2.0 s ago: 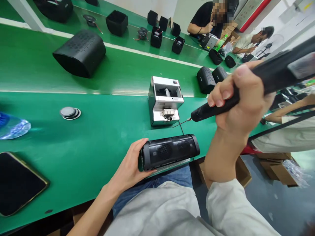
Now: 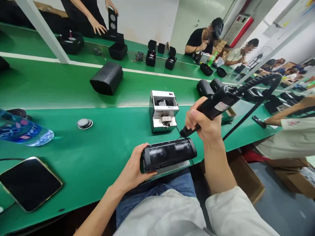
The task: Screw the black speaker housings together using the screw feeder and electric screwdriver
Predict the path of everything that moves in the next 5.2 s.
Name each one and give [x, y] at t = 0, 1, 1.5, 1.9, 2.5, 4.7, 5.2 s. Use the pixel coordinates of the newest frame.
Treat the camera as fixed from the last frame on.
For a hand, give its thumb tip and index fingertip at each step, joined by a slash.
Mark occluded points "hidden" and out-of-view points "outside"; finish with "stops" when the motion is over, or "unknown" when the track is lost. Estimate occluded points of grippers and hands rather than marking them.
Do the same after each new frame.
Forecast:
black electric screwdriver: [211, 109] [217, 88] [258, 108] [248, 102] [231, 116] hidden [161, 202]
black speaker housing: [169, 155] [169, 156] [168, 156] [167, 157] [169, 156] [165, 159] [163, 159]
left hand: [153, 169]/[149, 146] [154, 169]/[149, 146] [154, 169]/[148, 145] [153, 169]/[148, 146] [147, 172]/[145, 148] [160, 175]/[151, 144] [160, 174]/[149, 143]
right hand: [190, 113]/[196, 115] [199, 77]/[203, 91] [245, 95]/[254, 101] [223, 98]/[229, 103] [212, 112]/[216, 118] unknown

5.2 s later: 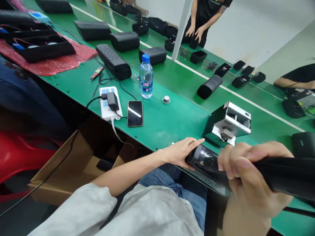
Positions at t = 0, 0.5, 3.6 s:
black electric screwdriver: [273, 174] outside hidden
black speaker housing: [207, 161] [208, 161] [214, 165]
left hand: [194, 171]/[205, 139] [192, 168]/[205, 140] [188, 165]/[204, 140]
right hand: [235, 153]/[251, 162] [265, 169]/[275, 163] unknown

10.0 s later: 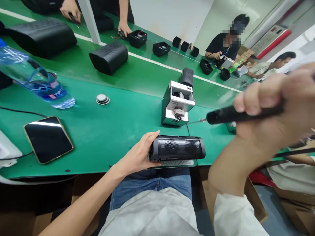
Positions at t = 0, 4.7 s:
black electric screwdriver: [263, 110] [289, 139]
right hand: [286, 69]/[304, 79] outside

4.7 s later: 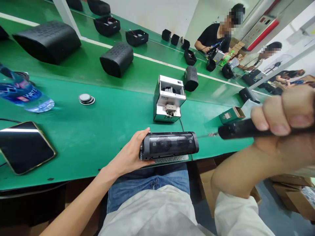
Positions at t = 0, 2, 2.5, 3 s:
black electric screwdriver: [273, 126] outside [306, 151] [289, 146]
right hand: [297, 96]/outside outside unknown

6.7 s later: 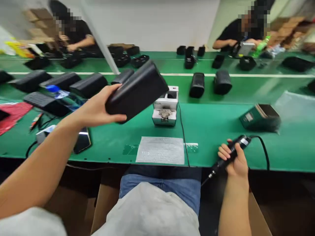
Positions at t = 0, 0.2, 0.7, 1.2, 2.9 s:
black electric screwdriver: [230, 154] [235, 160] [223, 141] [196, 94] [125, 91]
black speaker housing: [138, 92] [165, 142] [166, 153] [157, 150] [154, 145]
left hand: [134, 115]/[127, 85] [142, 146]/[151, 122] [152, 155]/[162, 139] [152, 162]/[151, 134] [155, 164]/[149, 131]

